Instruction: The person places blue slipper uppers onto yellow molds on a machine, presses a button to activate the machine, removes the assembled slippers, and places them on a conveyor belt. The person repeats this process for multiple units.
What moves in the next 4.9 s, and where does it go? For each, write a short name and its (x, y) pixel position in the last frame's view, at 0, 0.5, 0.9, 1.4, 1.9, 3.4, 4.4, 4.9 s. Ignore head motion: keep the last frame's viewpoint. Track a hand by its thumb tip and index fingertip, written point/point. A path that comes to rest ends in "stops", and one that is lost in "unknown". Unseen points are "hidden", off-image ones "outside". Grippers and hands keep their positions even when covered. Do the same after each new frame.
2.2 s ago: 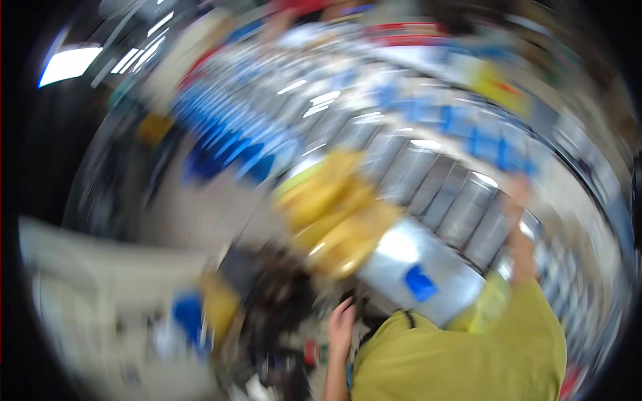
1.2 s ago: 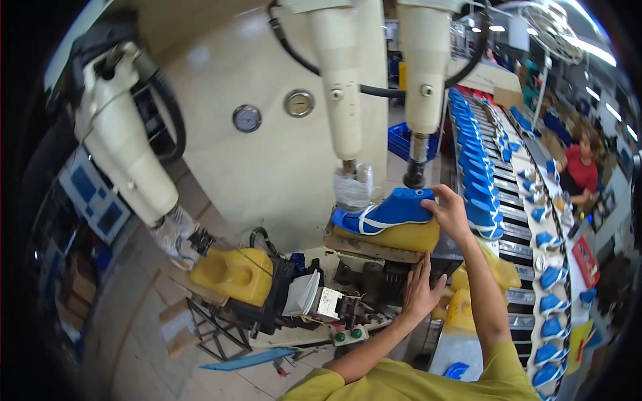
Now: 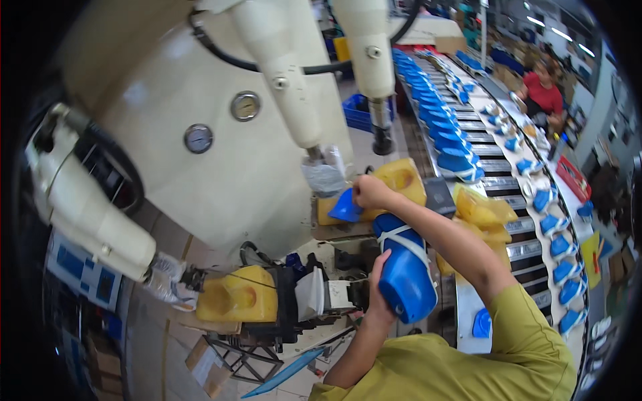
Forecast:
white-strap sandal on blue last: (405, 269) (410, 334) (435, 330) (465, 325) (469, 324) (547, 313) (574, 326) (574, 326)
white-strap sandal on blue last: hidden (551, 356) (551, 356) (551, 356) (551, 356) (551, 356) (534, 352) (546, 355)
blue plastic toe pad: (346, 207) (345, 207) (502, 315) (489, 339) stops
left hand: (387, 252)/(418, 250) (400, 306)/(428, 303) (436, 314)/(451, 317) (465, 316)/(474, 315) (471, 321)/(479, 307) (537, 312)/(535, 302) (483, 309)/(479, 307) (515, 347)/(530, 332)
right hand: (348, 205)/(351, 188) (363, 226)/(354, 213) (496, 322)/(499, 310) (486, 325)/(502, 306) (487, 325)/(507, 308) (536, 325)/(550, 327) (548, 340)/(552, 353) (560, 347)/(558, 354)

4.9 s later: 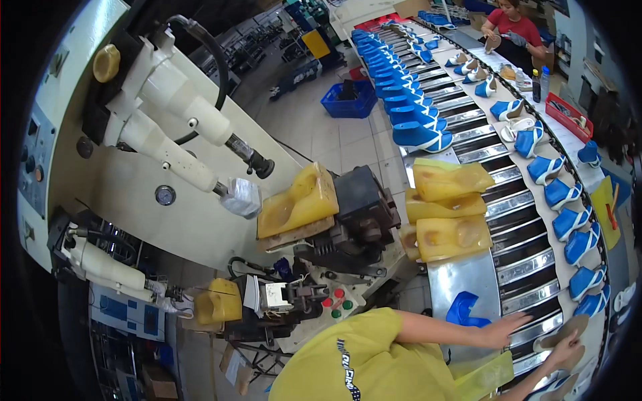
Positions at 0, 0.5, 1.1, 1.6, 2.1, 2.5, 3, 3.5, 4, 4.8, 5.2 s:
white-strap sandal on blue last: (564, 334) (486, 252) (410, 312) (382, 324) (353, 316) (378, 304) (383, 317) (348, 320) (234, 310) (196, 311) (205, 305)
blue plastic toe pad: (475, 323) (475, 323) (484, 278) (392, 282) (478, 345) (476, 351) stops
blue plastic toe pad: (460, 307) (460, 307) (460, 307) (460, 307) (460, 307) (460, 307) (413, 258) (332, 278) (202, 316) (191, 316) (200, 318)
left hand: (510, 335)/(527, 317) (480, 239)/(484, 238) (405, 294)/(420, 306) (372, 308)/(387, 306) (340, 300)/(362, 307) (374, 290)/(389, 300) (370, 305)/(387, 310) (339, 311)/(346, 296) (240, 330)/(253, 302) (223, 352)/(226, 346) (233, 353)/(238, 346)
right hand: (577, 326)/(577, 333) (517, 296)/(526, 287) (492, 286)/(496, 270) (416, 283)/(412, 265) (485, 341)/(488, 340) (463, 297)/(462, 288) (429, 256)/(422, 241) (359, 272)/(345, 246) (244, 326)/(226, 303) (205, 313)/(198, 299) (213, 304)/(213, 293)

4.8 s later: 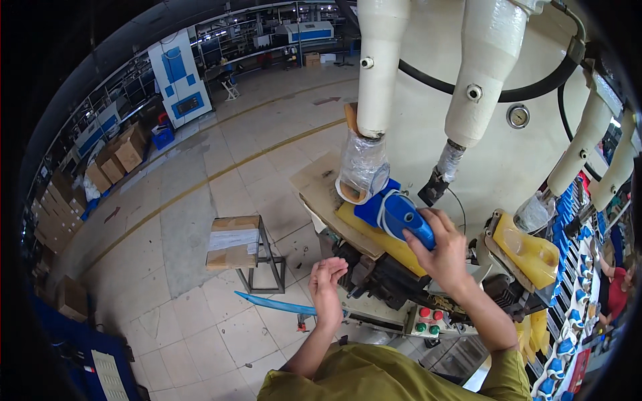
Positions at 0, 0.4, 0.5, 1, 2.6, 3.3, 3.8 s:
blue plastic toe pad: (373, 206) (354, 208) stops
left hand: (321, 265)/(333, 262) (324, 273)/(335, 270) (335, 272)/(344, 268) (360, 254)/(352, 239) (365, 329)/(368, 330) (381, 330)/(383, 326) (441, 345)/(440, 342)
right hand: (411, 233)/(422, 211) (414, 229)/(421, 218) (418, 232)/(425, 222) (433, 243)/(449, 221) (412, 317)/(410, 307) (404, 260)/(433, 238) (448, 342)/(449, 330)

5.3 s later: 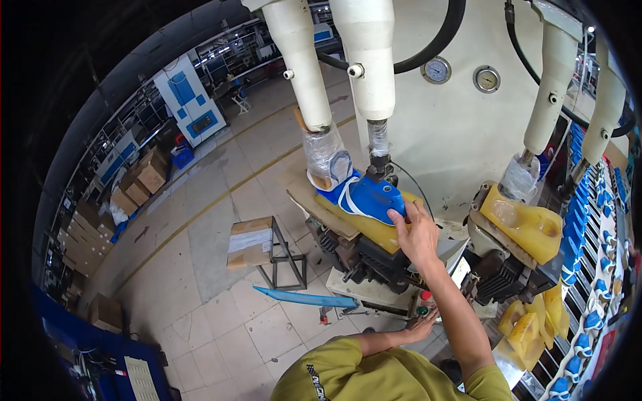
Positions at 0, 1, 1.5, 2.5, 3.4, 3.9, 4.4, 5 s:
white-strap sandal on blue last: outside outside outside outside outside (513, 380) (510, 380) (516, 381)
white-strap sandal on blue last: outside outside outside outside outside outside outside (486, 393)
left hand: (429, 327)/(437, 308) (426, 337)/(434, 325) (447, 340)/(448, 338) outside outside (513, 369)/(520, 360) (509, 367)/(513, 359) (509, 376)/(512, 364)
right hand: (390, 213)/(399, 202) (381, 234)/(384, 223) outside outside outside unknown

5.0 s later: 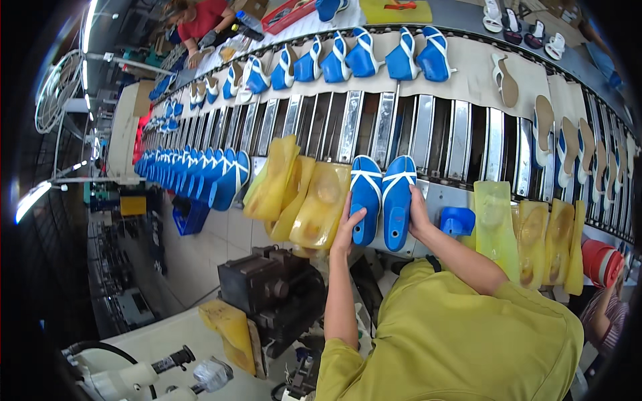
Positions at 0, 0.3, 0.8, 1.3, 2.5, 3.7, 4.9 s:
white-strap sandal on blue last: hidden hidden outside outside (361, 381) (454, 70) hidden
blue plastic toe pad: hidden hidden outside outside (384, 232) (452, 223) (452, 223)
left hand: (363, 209)/(352, 194) (360, 212)/(351, 201) (313, 349)/(304, 345) outside (343, 356)/(359, 351) (394, 221)/(399, 205) outside
right hand: (410, 185)/(399, 187) (411, 188)/(409, 191) (301, 283)/(288, 280) outside (399, 205)/(402, 189) (459, 91)/(459, 74) (230, 300)/(221, 309)

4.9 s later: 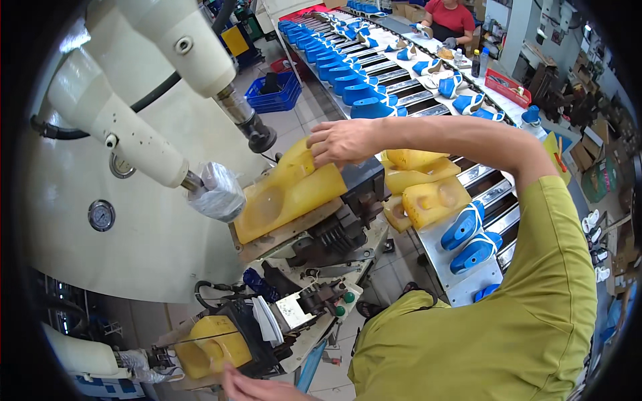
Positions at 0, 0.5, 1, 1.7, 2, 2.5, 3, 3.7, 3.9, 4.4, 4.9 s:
amber yellow shoe mold: (289, 190) (405, 210) (453, 207) (437, 205) (439, 204) (439, 202) (450, 107) (406, 118) stops
lime yellow shoe mold: (386, 157) (386, 157) (397, 136) (389, 149) (396, 142) (408, 99) (516, 111) (566, 181) (564, 178) (573, 206) (543, 225)
amber yellow shoe mold: (414, 157) (414, 157) (414, 157) (414, 157) (414, 157) (414, 157) (414, 157) (414, 157) (425, 137) (421, 142) (462, 126)
left hand: (245, 377)/(220, 374) (419, 263)/(406, 239) (447, 246)/(428, 229) (436, 249)/(413, 237) (433, 244)/(417, 235) (432, 244)/(417, 233) (443, 124)/(434, 118) (405, 126)/(390, 120) (409, 153)/(402, 134) (419, 156)/(406, 134) (522, 241)/(519, 205)
right hand: (339, 170)/(319, 164) (447, 285)/(445, 267) (413, 133)/(412, 132) (407, 155)/(395, 144) (410, 147)/(402, 132) (418, 104)/(412, 85) (531, 146)/(537, 126) (573, 232)/(582, 212) (569, 229)/(579, 208) (578, 260)/(588, 240) (525, 234)/(519, 212)

